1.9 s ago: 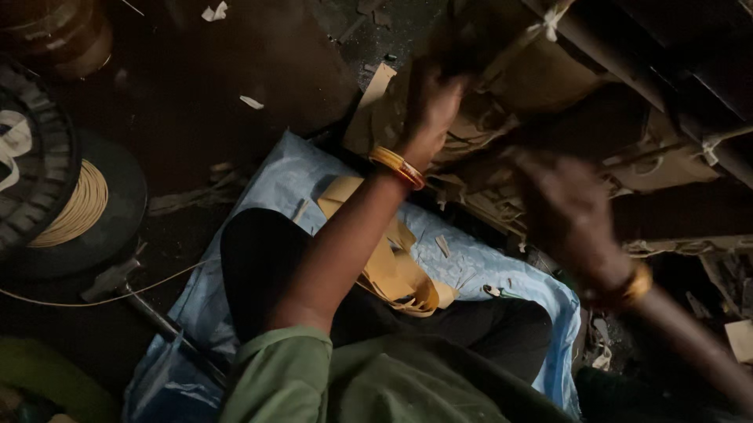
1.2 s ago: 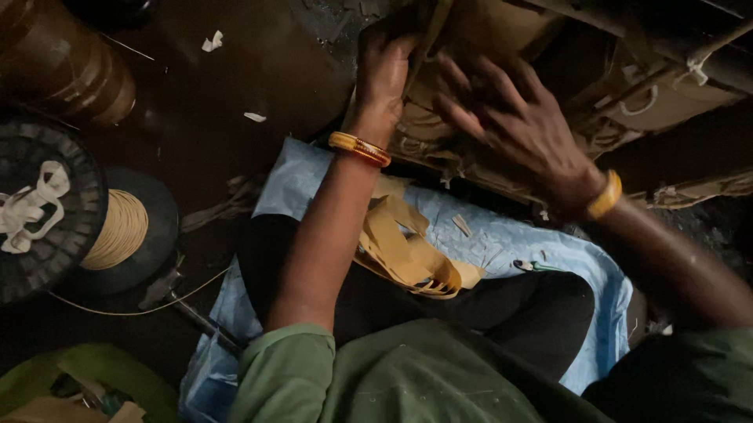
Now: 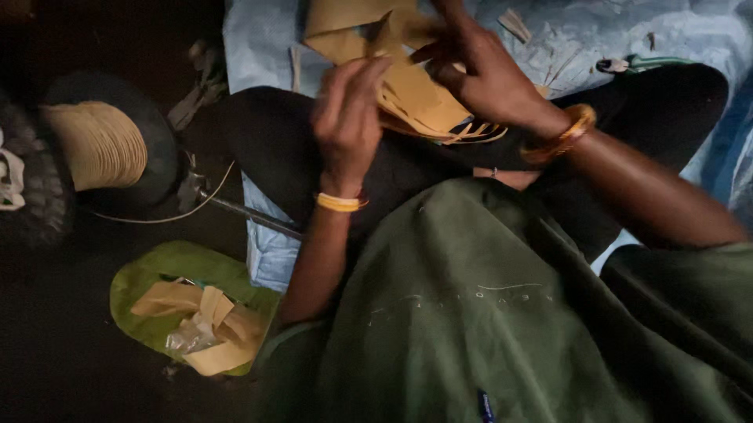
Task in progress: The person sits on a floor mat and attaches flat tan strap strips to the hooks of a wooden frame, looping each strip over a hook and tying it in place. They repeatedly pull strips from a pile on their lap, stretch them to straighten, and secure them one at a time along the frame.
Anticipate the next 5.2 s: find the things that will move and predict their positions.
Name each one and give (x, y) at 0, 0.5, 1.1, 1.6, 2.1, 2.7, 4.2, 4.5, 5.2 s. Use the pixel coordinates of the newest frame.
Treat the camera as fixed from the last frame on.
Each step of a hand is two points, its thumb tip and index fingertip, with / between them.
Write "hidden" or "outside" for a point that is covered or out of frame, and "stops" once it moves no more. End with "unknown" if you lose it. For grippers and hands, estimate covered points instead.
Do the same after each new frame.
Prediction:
short tan strip: hidden hidden (596, 128) (668, 147) (710, 126) (725, 132) (664, 61) (651, 68) (683, 45)
pile of looped tan strap: (412, 88) (406, 76) (459, 71) stops
left hand: (371, 74)/(376, 58) (168, 44)/(140, 26) (401, 3)/outside (670, 139)/(704, 93) (650, 100)/(649, 89) (674, 96)/(686, 99) (605, 94)/(611, 85) (597, 72)/(616, 79) (660, 57)/(685, 44)
right hand: (442, 69)/outside (430, 79)/(434, 60) (642, 132)/(637, 116) (708, 147)/(716, 144) outside outside outside outside outside

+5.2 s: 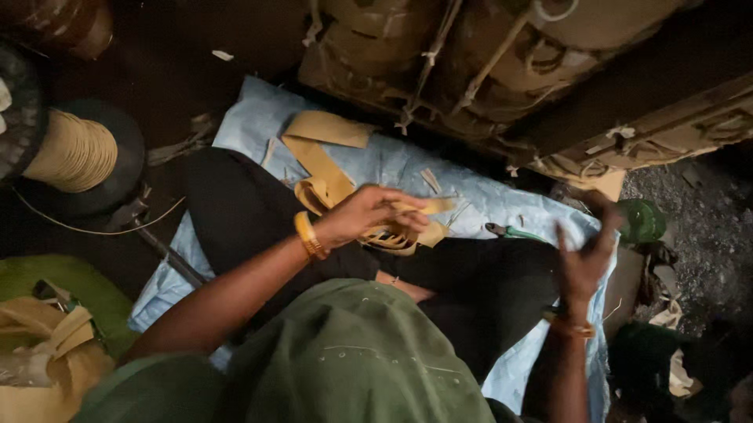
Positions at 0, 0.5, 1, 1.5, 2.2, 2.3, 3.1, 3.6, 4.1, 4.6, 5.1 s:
short tan strip: (421, 207) (398, 213) (378, 190) (366, 194) (302, 181) (299, 179) (291, 179) (273, 190) (277, 192) (270, 191) (287, 197)
left hand: (402, 210)/(426, 208) (369, 215)/(373, 214) (247, 131)/(252, 114) (233, 95)/(236, 79) (111, 93)/(114, 77) (107, 92)/(106, 80) (132, 120)/(134, 113) (55, 102)/(75, 118) (64, 99)/(29, 99) (13, 39)/outside (291, 189)/(298, 171)
right hand: (552, 223)/(587, 197) (416, 207)/(421, 200) (415, 179)/(418, 177) (403, 188)/(408, 182) (328, 168)/(333, 164) (323, 167)/(328, 165) (307, 171)/(312, 165) (291, 175)/(296, 169) (294, 177)/(298, 171) (289, 177)/(294, 170) (301, 174)/(308, 168)

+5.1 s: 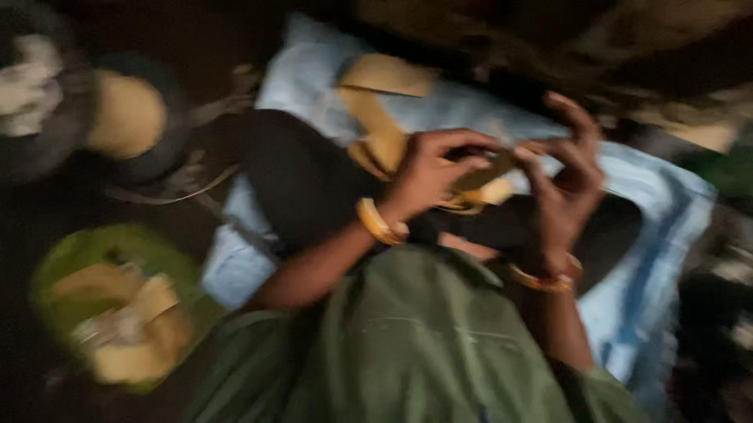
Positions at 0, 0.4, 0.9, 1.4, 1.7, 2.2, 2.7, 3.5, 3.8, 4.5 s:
short tan strip: (485, 174) (502, 190) (530, 198) (542, 193) (582, 158) (600, 142) (635, 128) (650, 95) (679, 77) outside
left hand: (485, 164)/(490, 142) (527, 155)/(546, 132) (560, 147)/(588, 121) (569, 147)/(587, 98) (480, 99)/(503, 68) outside (496, 60)/(555, 14) outside outside outside
right hand: (515, 149)/(524, 141) (613, 159)/(687, 125) (609, 154)/(606, 154) (586, 148)/(586, 133) (635, 142)/(625, 141) (645, 119)/(632, 117) (661, 114)/(654, 114) outside outside outside

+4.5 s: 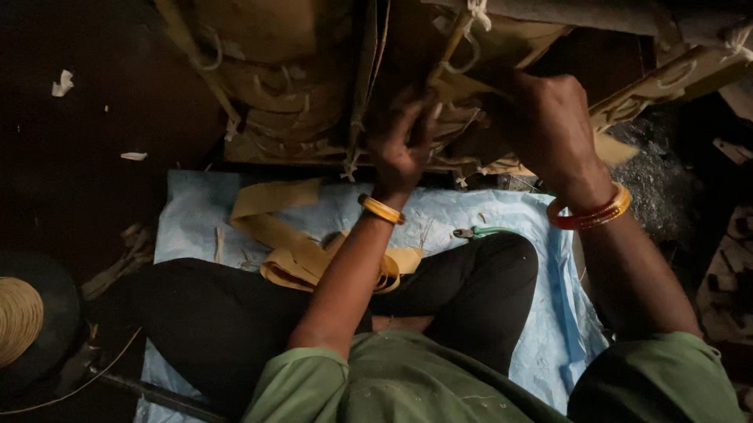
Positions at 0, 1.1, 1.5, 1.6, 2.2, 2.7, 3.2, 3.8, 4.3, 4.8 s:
short tan strip: (476, 88) (412, 120) (391, 130) (374, 140) (381, 118) (383, 99) (491, 82) (433, 93) (344, 143) (372, 135)
left hand: (429, 108)/(426, 97) (415, 103)/(401, 94) (426, 104)/(419, 90) (423, 103)/(417, 86) (430, 102)/(421, 79) (441, 113)/(421, 77) (449, 104)/(424, 76) (451, 112)/(430, 122) (421, 91)/(421, 86) (418, 83)/(416, 78)
right hand: (484, 97)/(481, 84) (396, 89)/(412, 92) (474, 80)/(470, 69) (470, 77)/(464, 69) (473, 80)/(477, 66) (453, 89)/(484, 50) (486, 133)/(499, 104) (403, 144)/(415, 143) (467, 73)/(490, 55) (478, 72)/(481, 59)

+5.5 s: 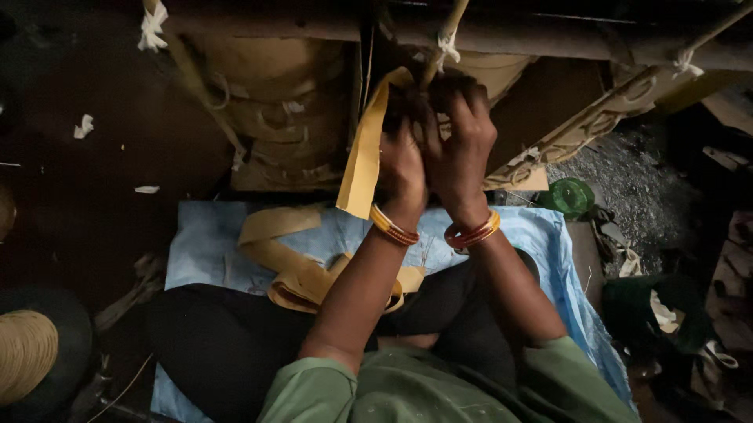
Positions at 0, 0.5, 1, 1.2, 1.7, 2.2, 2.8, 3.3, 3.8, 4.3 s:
short tan strip: (365, 147) (360, 125) (378, 93) (378, 93) (398, 70) (470, 125) (402, 106) (336, 101) (367, 78) (368, 71)
left hand: (404, 114)/(396, 104) (427, 106)/(418, 89) (410, 119)/(403, 87) (412, 117)/(397, 83) (430, 103)/(404, 79) (427, 101)/(395, 75) (398, 141)/(425, 114) (392, 122)/(391, 94) (382, 117)/(378, 91) (401, 104)/(384, 84)
right hand: (424, 107)/(436, 89) (438, 131)/(438, 105) (453, 114)/(460, 77) (451, 122)/(455, 92) (460, 124)/(464, 91) (477, 168)/(493, 128) (364, 153)/(375, 153) (417, 100)/(434, 79) (408, 89)/(434, 86) (433, 125)/(436, 87)

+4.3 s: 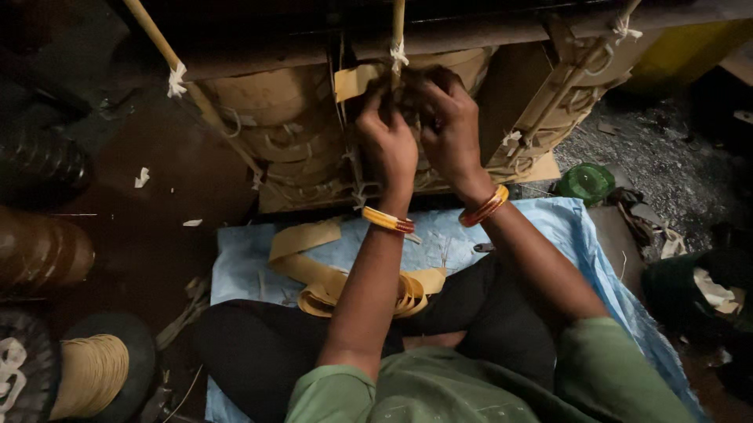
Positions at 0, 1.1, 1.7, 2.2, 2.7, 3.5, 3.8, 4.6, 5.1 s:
short tan strip: (359, 81) (427, 88) (449, 94) (409, 81) (372, 69) (357, 61) hidden hidden hidden
left hand: (395, 107)/(378, 92) (412, 98)/(389, 76) (419, 97)/(395, 81) (408, 106)/(417, 97) (398, 110)/(398, 111) (399, 96)/(388, 78) (388, 98)/(374, 76) unknown
right hand: (417, 114)/(412, 81) (433, 110)/(443, 68) (462, 112)/(463, 99) (368, 104)/(377, 109) (404, 80)/(418, 70) (424, 105)/(424, 71) (412, 103)/(424, 61) unknown

